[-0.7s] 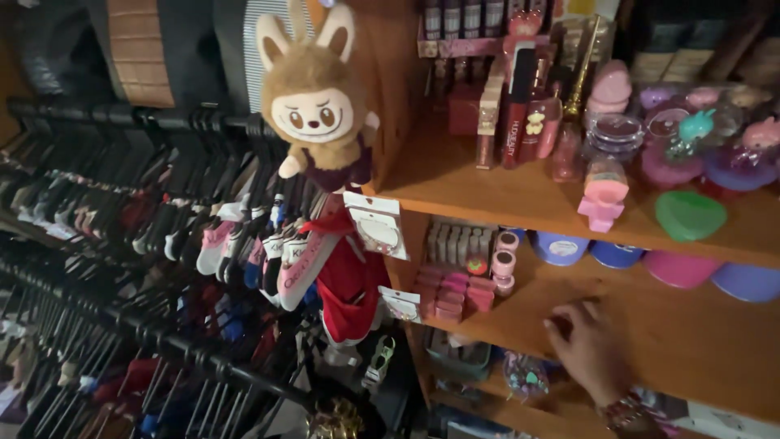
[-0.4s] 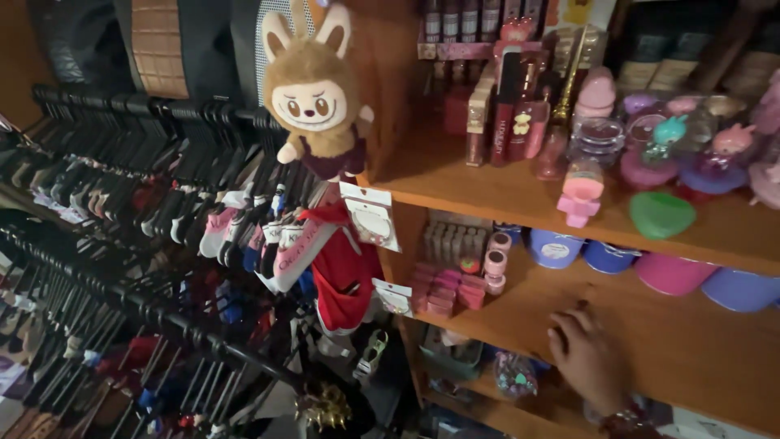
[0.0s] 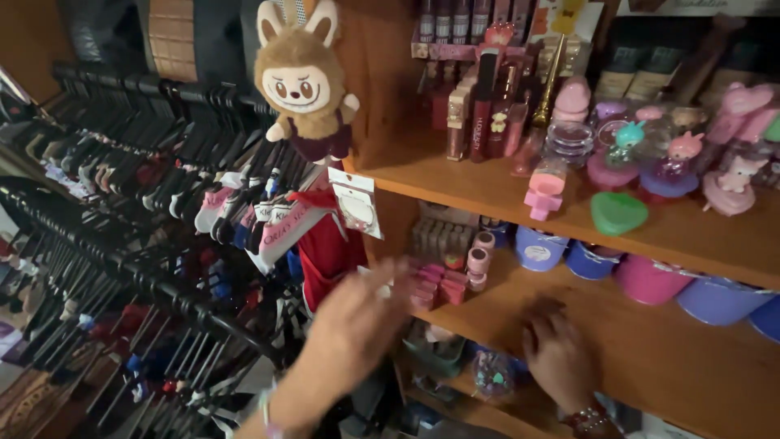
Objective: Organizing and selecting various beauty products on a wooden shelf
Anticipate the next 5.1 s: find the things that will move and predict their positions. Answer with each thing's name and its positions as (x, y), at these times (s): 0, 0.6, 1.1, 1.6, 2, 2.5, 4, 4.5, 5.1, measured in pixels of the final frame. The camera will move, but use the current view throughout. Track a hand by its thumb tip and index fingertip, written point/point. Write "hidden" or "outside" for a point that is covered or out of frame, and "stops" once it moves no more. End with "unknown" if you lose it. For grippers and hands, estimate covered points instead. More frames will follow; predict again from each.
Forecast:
pink lip gloss tube: (439, 110) hidden hidden (426, 102) (413, 131) (441, 375) (449, 305) stops
left hand: (406, 303)/(411, 286) (425, 112)/(442, 79) (432, 111)/(444, 86) (425, 116)/(443, 81) (391, 145)/(402, 114) (430, 381)/(433, 366) (414, 430)/(421, 423) (409, 424)/(418, 418) (411, 431)/(421, 419)
right hand: (529, 328)/(529, 317) (531, 331)/(532, 316) (531, 331)/(531, 318) (530, 331)/(530, 315) (530, 332)/(529, 321) (496, 375)/(485, 360) (451, 310)/(464, 306) (450, 311)/(462, 309) (489, 310)/(489, 310)

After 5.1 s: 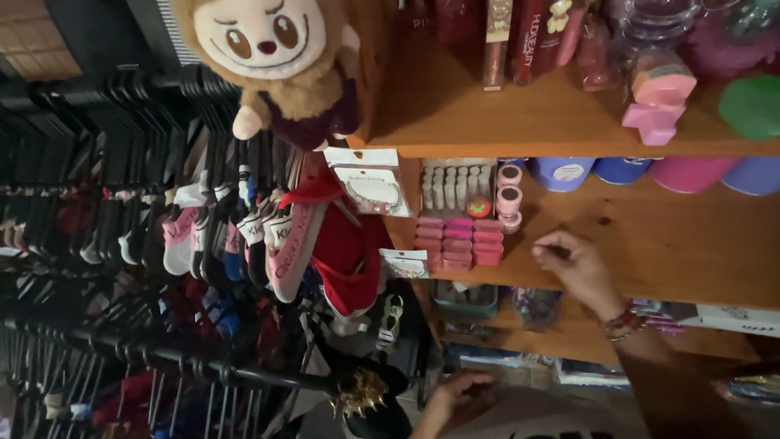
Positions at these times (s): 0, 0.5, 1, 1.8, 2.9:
pink lip gloss tube: (458, 19) (458, 19) (458, 19) hidden (539, 326)
left hand: (490, 398)/(494, 381) (512, 357)/(516, 340) (472, 45)/outside (427, 16)/(445, 14) (537, 339)/(530, 321)
right hand: (535, 250)/(534, 249) (565, 254)/(562, 255) (569, 257)/(564, 256) (575, 255)/(568, 255) (558, 316)/(547, 303)

